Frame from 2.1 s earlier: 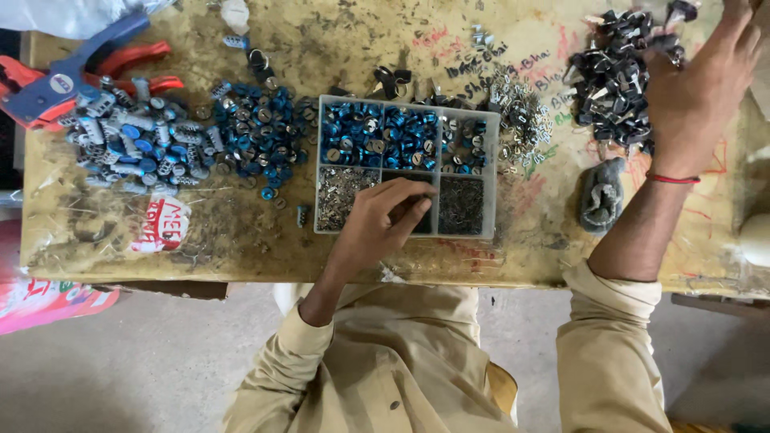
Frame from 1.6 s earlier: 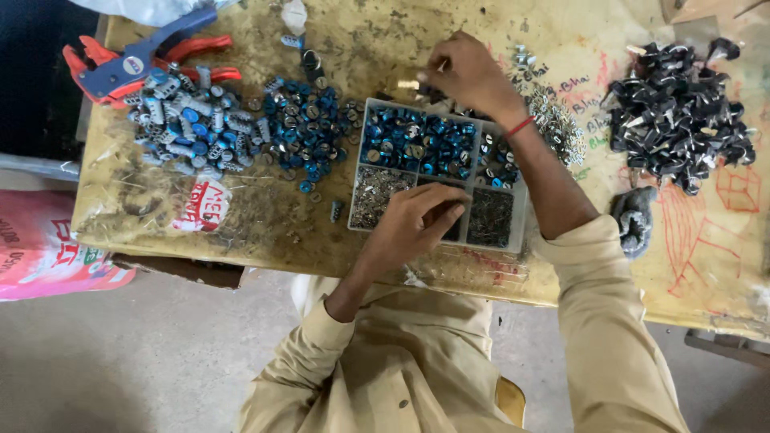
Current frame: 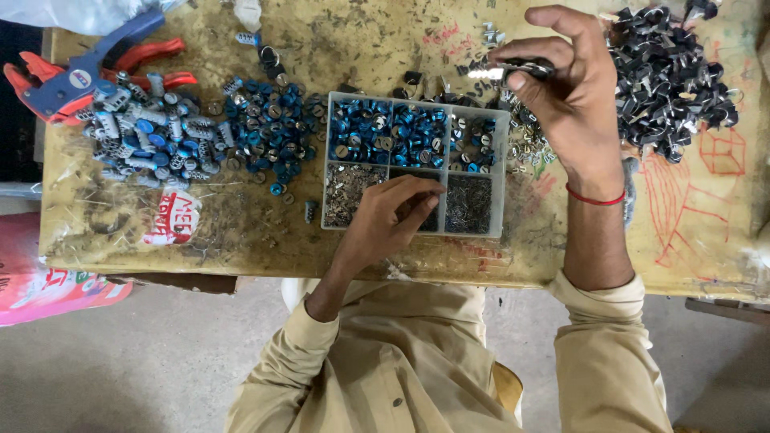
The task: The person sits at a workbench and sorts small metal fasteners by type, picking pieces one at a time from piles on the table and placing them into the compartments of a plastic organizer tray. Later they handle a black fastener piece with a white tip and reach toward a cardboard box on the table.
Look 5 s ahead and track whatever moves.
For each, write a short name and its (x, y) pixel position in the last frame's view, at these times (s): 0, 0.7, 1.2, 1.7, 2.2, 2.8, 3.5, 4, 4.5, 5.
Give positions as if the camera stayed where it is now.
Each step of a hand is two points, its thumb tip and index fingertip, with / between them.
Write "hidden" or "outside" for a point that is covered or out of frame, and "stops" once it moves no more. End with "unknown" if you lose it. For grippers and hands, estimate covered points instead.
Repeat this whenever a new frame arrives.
black-headed keys on a ring: (515, 70) (507, 83) (661, 58) hidden hidden hidden hidden hidden hidden hidden
black-headed keys on a ring: (409, 83) (409, 83) (409, 83) (425, 52) (493, 65) (586, 57) hidden hidden hidden hidden
black-headed keys on a ring: (462, 100) (462, 100) (462, 100) (462, 100) (462, 100) (462, 100) (462, 87) (488, 40) (507, 58) (597, 54)
right hand: (506, 77)/(535, 28) (501, 92)/(528, 27) (628, 64)/(654, 12) (440, 52)/(435, 47) (503, 50)/(501, 17) (585, 47)/(591, 17) (454, 74)/(474, 80) (520, 29)/(515, 41) (528, 34)/(530, 47) (625, 43)/(625, 43)

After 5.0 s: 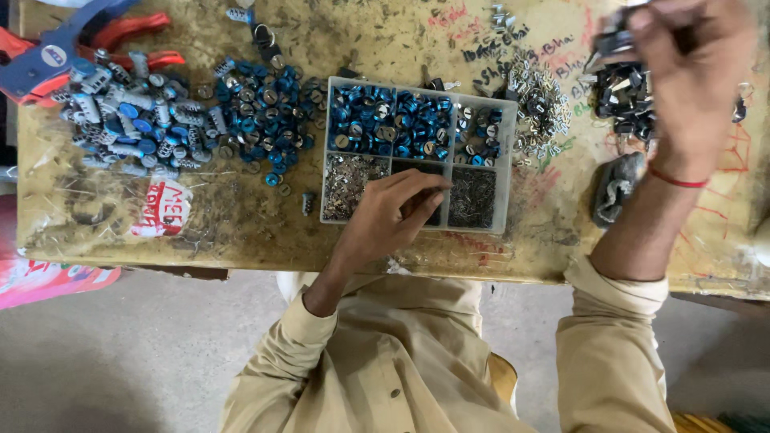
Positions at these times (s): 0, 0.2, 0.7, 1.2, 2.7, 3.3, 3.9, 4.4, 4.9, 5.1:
black-headed keys on a ring: (437, 84) (437, 84) (429, 64) (488, 23) (568, 50) hidden hidden hidden hidden hidden
black-headed keys on a ring: (348, 73) (348, 73) (348, 73) (348, 73) (348, 73) (348, 73) (362, 62) (385, 17) (509, 98) (499, 169)
grey lock cylinder: hidden hidden hidden hidden hidden (245, 38) (245, 38) (245, 38) (245, 38) (247, 21)
left hand: (440, 200)/(445, 184) (443, 198)/(449, 184) (440, 195)/(446, 181) (444, 197)/(451, 183) (443, 200)/(449, 184) (443, 194)/(447, 180) (449, 193)/(453, 179) (450, 192)/(457, 179) (224, 10)/outside (237, 15)/(217, 6)
right hand: (641, 32)/(641, 32) (679, 19)/(683, 12) (431, 88)/(440, 69) (507, 19)/outside (568, 66)/(582, 27) (435, 53)/(423, 38) (381, 67)/(367, 55) (418, 22)/(428, 7) (535, 101)/(519, 85) (506, 166)/(496, 145)

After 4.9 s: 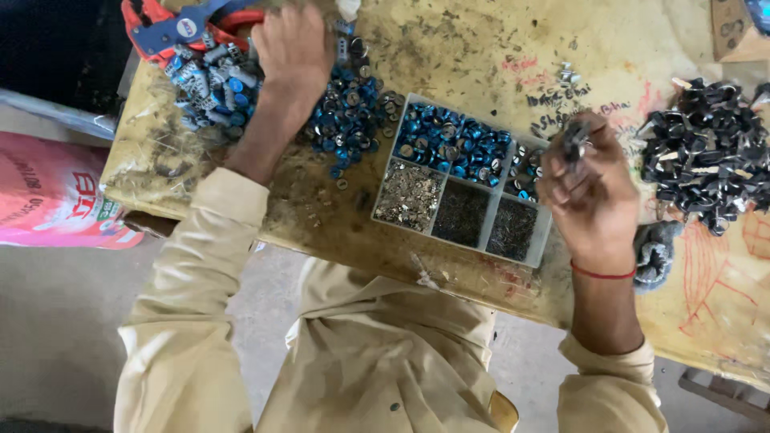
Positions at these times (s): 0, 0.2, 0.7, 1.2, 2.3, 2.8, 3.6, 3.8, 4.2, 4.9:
black-headed keys on a ring: (575, 144) (549, 207) (540, 250) (489, 277) (543, 293) (551, 246) (574, 176) (576, 171) (575, 171) (575, 183)
grey lock cylinder: (342, 49) (347, 37) (360, 9) hidden hidden hidden hidden hidden hidden hidden
left hand: (323, 26)/(309, 11) (329, 31)/(315, 22) (361, 33)/(339, 20) (671, 259)/(675, 238) unknown
right hand: (594, 154)/(581, 137) (553, 208)/(546, 188) (536, 251)/(530, 233) (487, 276)/(481, 266) (538, 291)/(531, 282) (560, 257)/(541, 230) (597, 190)/(584, 169) (614, 184)/(585, 148) (653, 199)/(588, 147) (659, 208)/(596, 164)

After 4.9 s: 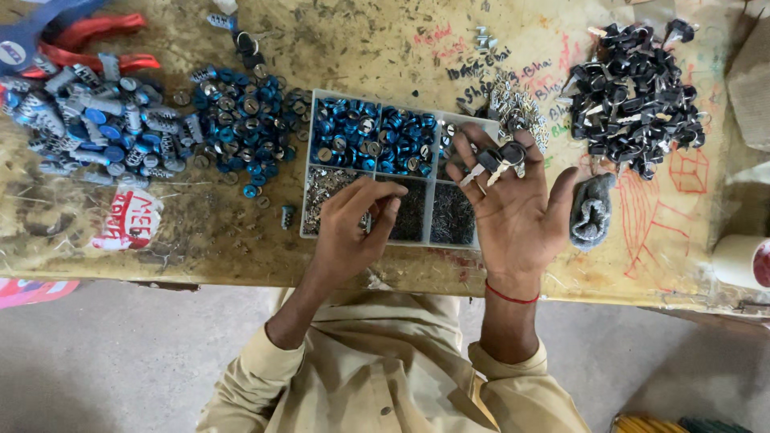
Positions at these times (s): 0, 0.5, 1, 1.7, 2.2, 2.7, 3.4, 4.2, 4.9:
black-headed keys on a ring: (497, 161) (624, 138) hidden hidden hidden hidden hidden hidden hidden
black-headed keys on a ring: (249, 49) (249, 49) (249, 49) (249, 49) outside outside outside (397, 5) hidden
left hand: (394, 199)/(399, 190) (393, 201)/(398, 192) (397, 204)/(401, 196) (409, 210)/(410, 199) (412, 209)/(412, 195) (410, 208)/(411, 196) (411, 211)/(414, 199) (409, 210)/(410, 201) (399, 217)/(403, 208)
right hand: (583, 171)/(518, 133) (691, 160)/(646, 137) (595, 93)/(602, 71) (346, 47)/(344, 47) outside outside outside outside (652, 99)/(653, 86)

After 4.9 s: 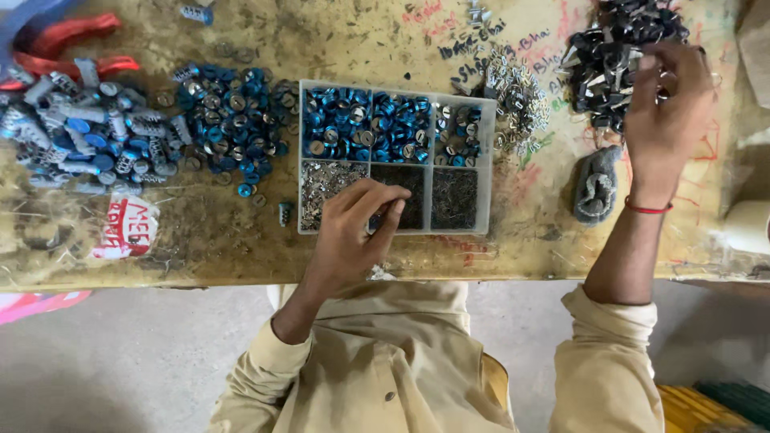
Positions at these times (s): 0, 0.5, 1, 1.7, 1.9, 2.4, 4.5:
black-headed keys on a ring: (478, 91) (478, 91) (478, 91) (478, 91) (478, 91) (478, 91) (481, 2)
left hand: (398, 205)/(402, 195) (389, 208)/(393, 195) (377, 203)/(382, 189) (380, 204)/(385, 195) (384, 205)/(389, 195) (390, 206)/(394, 196) (394, 204)/(397, 193)
right hand: (660, 63)/(661, 49) (640, 163)/(636, 156) (583, 170)/(587, 154) (562, 34)/(545, 32) (544, 58)/(539, 54) (509, 72)/(510, 67) (467, 21)/(470, 4)

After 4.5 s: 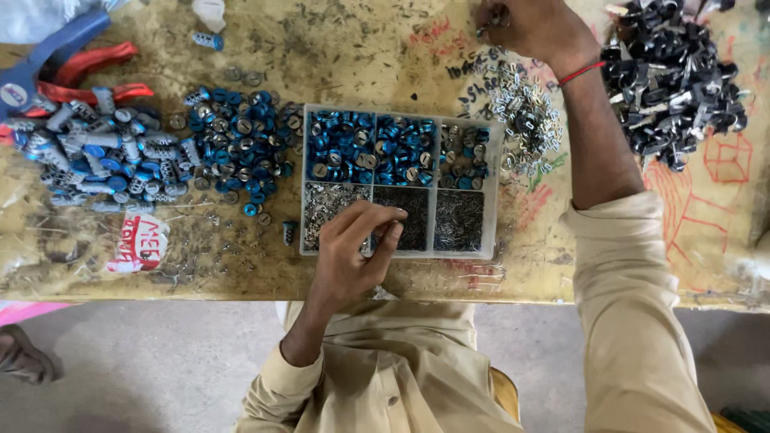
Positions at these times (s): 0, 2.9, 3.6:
left hand: (399, 224)/(401, 214) outside (299, 231)/(273, 193)
right hand: (481, 34)/(484, 17) outside (544, 231)/(544, 209)

